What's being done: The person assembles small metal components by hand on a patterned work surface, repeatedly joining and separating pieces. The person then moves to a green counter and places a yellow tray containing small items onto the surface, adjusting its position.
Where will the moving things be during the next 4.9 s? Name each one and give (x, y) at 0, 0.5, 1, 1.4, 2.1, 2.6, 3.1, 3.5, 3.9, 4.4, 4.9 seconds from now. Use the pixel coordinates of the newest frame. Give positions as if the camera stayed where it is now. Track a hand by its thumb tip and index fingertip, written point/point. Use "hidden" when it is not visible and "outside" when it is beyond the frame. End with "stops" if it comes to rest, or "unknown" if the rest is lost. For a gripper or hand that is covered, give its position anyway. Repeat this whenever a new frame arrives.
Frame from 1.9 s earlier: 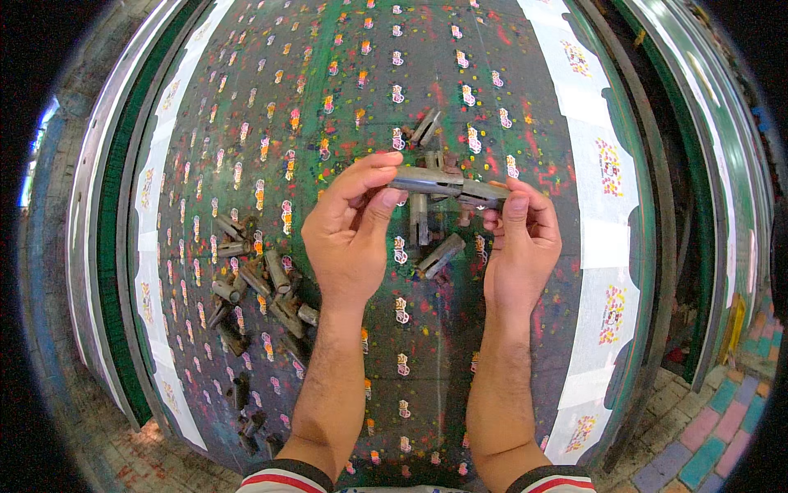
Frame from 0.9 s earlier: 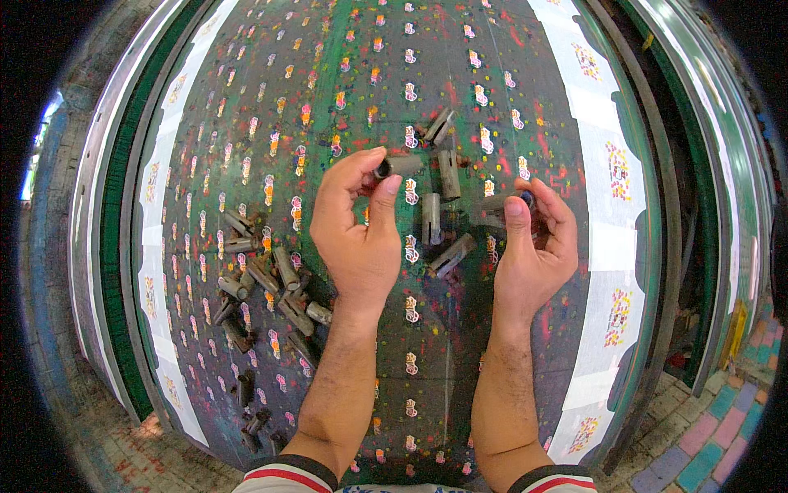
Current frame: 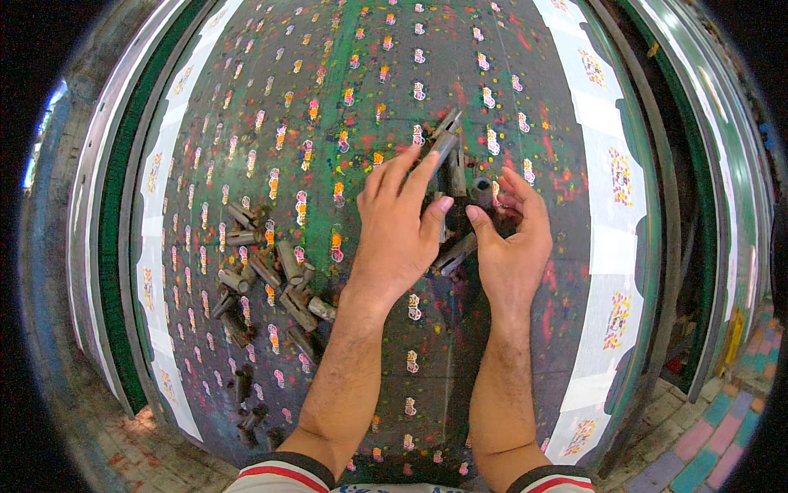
slotted gray metal tube: (438, 154) (427, 174) hidden hidden hidden hidden hidden hidden (408, 211) stops
slotted gray metal tube: (483, 191) (474, 189) (497, 193) (489, 192) (538, 177) (517, 168) (519, 163) (501, 168) (525, 168) (490, 198) (490, 198)
slotted gray metal tube: (457, 174) (457, 174) (445, 171) (441, 169) (456, 174) (457, 173) (450, 177) (456, 178) (447, 157) (464, 185) (464, 185)
left hand: (443, 201)/(431, 156) (439, 203)/(426, 177) (457, 211)/(440, 178) (436, 186)/(414, 183) (412, 174)/(421, 162) (420, 176)/(428, 159) (406, 174)/(419, 160) (419, 179)/(425, 159) (430, 186)/(413, 162) (429, 191)/(414, 170) (483, 249)/(467, 172)
right hand: (474, 211)/(502, 174) (487, 204)/(502, 182) (501, 197)/(512, 186) (502, 200)/(511, 186) (527, 198)/(534, 176) (502, 201)/(512, 175) (516, 200)/(524, 177) (489, 199)/(498, 179) (510, 193)/(523, 179) (524, 193)/(522, 184) (567, 197)/(523, 181)

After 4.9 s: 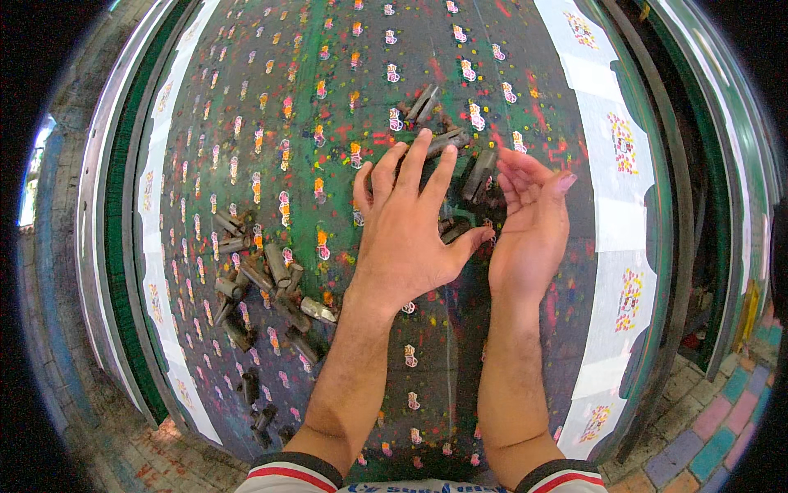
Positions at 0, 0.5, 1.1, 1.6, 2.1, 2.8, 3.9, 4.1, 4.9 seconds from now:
left hand: (476, 232)/(449, 152) (472, 225)/(444, 182) outside outside outside (445, 464)/(425, 457) (637, 426)/(636, 418) (635, 425)/(637, 419) (605, 435)/(606, 425)
right hand: (562, 169)/(512, 155) (520, 182)/(491, 164) outside outside (481, 456)/(484, 472) (471, 469)/(476, 483) (606, 476)/(602, 474) (614, 468)/(610, 465) (690, 394)/(690, 388)

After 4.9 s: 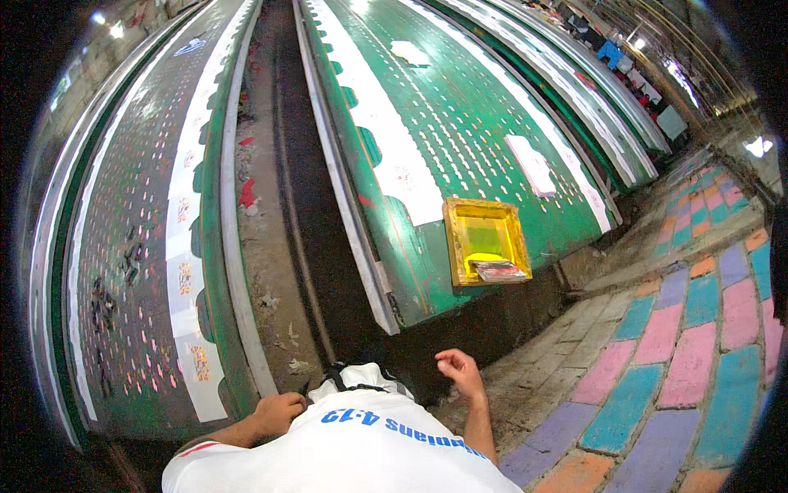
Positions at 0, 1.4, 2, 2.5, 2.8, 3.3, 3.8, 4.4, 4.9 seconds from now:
yellow tray-like printing screen frame: (486, 242) (482, 234) (601, 202) (623, 206) (614, 199) (623, 182) (615, 169) (601, 165) (601, 158)
gray and red paint-stained squeegee: (497, 270) (492, 267) (609, 223) (628, 221) (621, 217) (635, 198) (628, 182) (615, 172) (608, 159)
left hand: (301, 421)/(302, 411) (428, 235)/(416, 213) (577, 195)/(569, 179) (607, 200)/(599, 184) (603, 195)/(593, 178) (620, 184)/(609, 170) (611, 178)/(600, 170) (602, 184)/(593, 185) (608, 182)/(609, 191)
right hand: (437, 364)/(436, 358) (585, 312)/(582, 308) (630, 257)/(628, 253) (642, 238)/(637, 237) (634, 218)/(628, 217) (634, 190)/(631, 191) (623, 167)/(621, 168) (599, 148)/(592, 150) (589, 135)/(581, 142)

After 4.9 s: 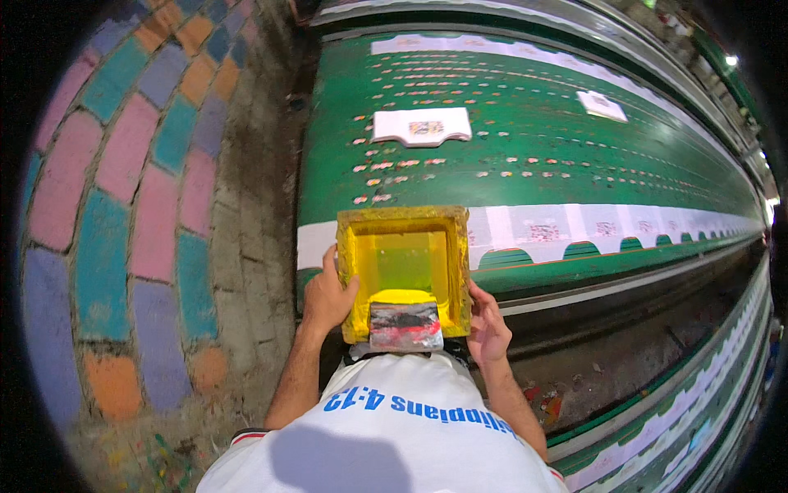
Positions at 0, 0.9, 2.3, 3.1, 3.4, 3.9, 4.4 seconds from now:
yellow tray-like printing screen frame: (404, 274) (295, 285) (361, 263) stops
gray and red paint-stained squeegee: (405, 325) (306, 335) (363, 301) (352, 298) (352, 292) (351, 280) (353, 271)
left hand: (353, 278)/(331, 246) (257, 299)/(234, 279) (329, 265)/(318, 231) (328, 265)/(318, 229) (330, 261)/(318, 230) (326, 260)/(318, 239) (327, 262)/(318, 239)
right hand: (486, 312)/(471, 284) (360, 315)/(355, 274) (406, 300)/(418, 269) (371, 316)/(373, 282) (373, 307)/(354, 287) (372, 290)/(356, 273) (372, 282)/(358, 264)

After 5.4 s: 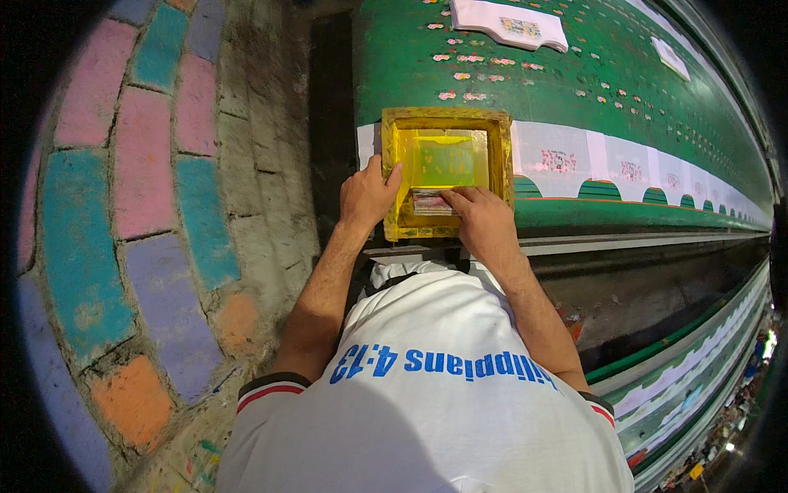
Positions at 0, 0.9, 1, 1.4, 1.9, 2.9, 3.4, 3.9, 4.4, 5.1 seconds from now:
yellow tray-like printing screen frame: (447, 173) (520, 168) (540, 169) (544, 174) (547, 174) (551, 175) (553, 173) (571, 174) (623, 182) (623, 181)
gray and red paint-stained squeegee: (438, 202) (521, 204) (542, 206) (550, 206) (553, 203) (554, 168) (555, 198) (573, 198) (632, 204) (631, 207)
left hand: (398, 169)/(380, 168) (469, 176)/(444, 128) (495, 177)/(473, 129) (494, 178)/(482, 137) (499, 179)/(485, 135) (518, 180)/(493, 142) (520, 180)/(487, 143) (527, 182)/(507, 129) (587, 188)/(571, 143) (588, 190)/(572, 145)
right hand: (466, 216)/(447, 192) (532, 231)/(528, 194) (552, 231)/(552, 196) (559, 232)/(555, 197) (565, 222)/(557, 194) (575, 184)/(559, 161) (578, 217)/(561, 190) (587, 220)/(584, 193) (638, 220)/(638, 200) (638, 220)/(636, 203)

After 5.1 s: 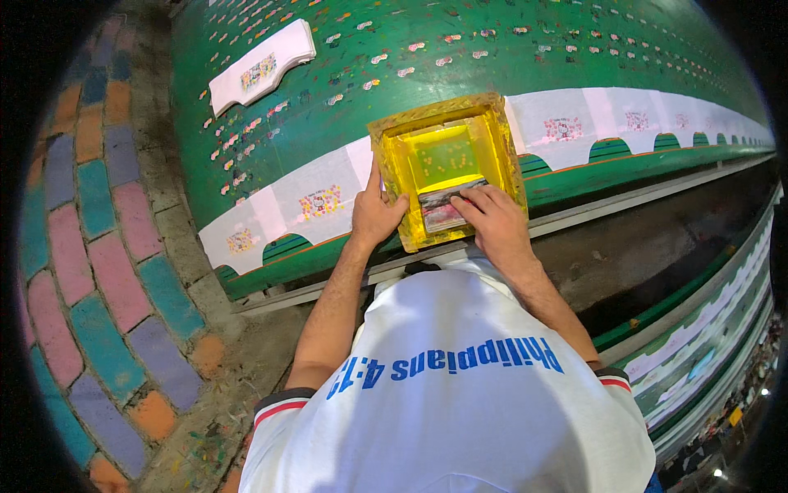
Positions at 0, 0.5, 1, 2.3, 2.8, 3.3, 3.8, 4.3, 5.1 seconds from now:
yellow tray-like printing screen frame: (448, 170) (450, 169) (453, 170) (557, 141) (555, 145) (560, 144) (564, 142) (634, 133) (634, 134)
gray and red paint-stained squeegee: (452, 207) (442, 149) (451, 197) (572, 170) (560, 135) (563, 143) (573, 169) (646, 158) (642, 157)
left hand: (404, 197)/(371, 153) (413, 193)/(375, 152) (416, 193)/(378, 156) (510, 167)/(479, 118) (523, 165)/(484, 122) (528, 164)/(490, 118) (525, 162)/(486, 115) (601, 150)/(574, 103) (605, 148)/(575, 103)
right hand: (472, 220)/(458, 200) (472, 157)/(449, 140) (483, 207)/(461, 187) (585, 185)/(577, 165) (584, 145)/(568, 126) (593, 155)/(572, 135) (594, 185)/(580, 162) (657, 171)/(651, 155) (655, 170)/(647, 152)

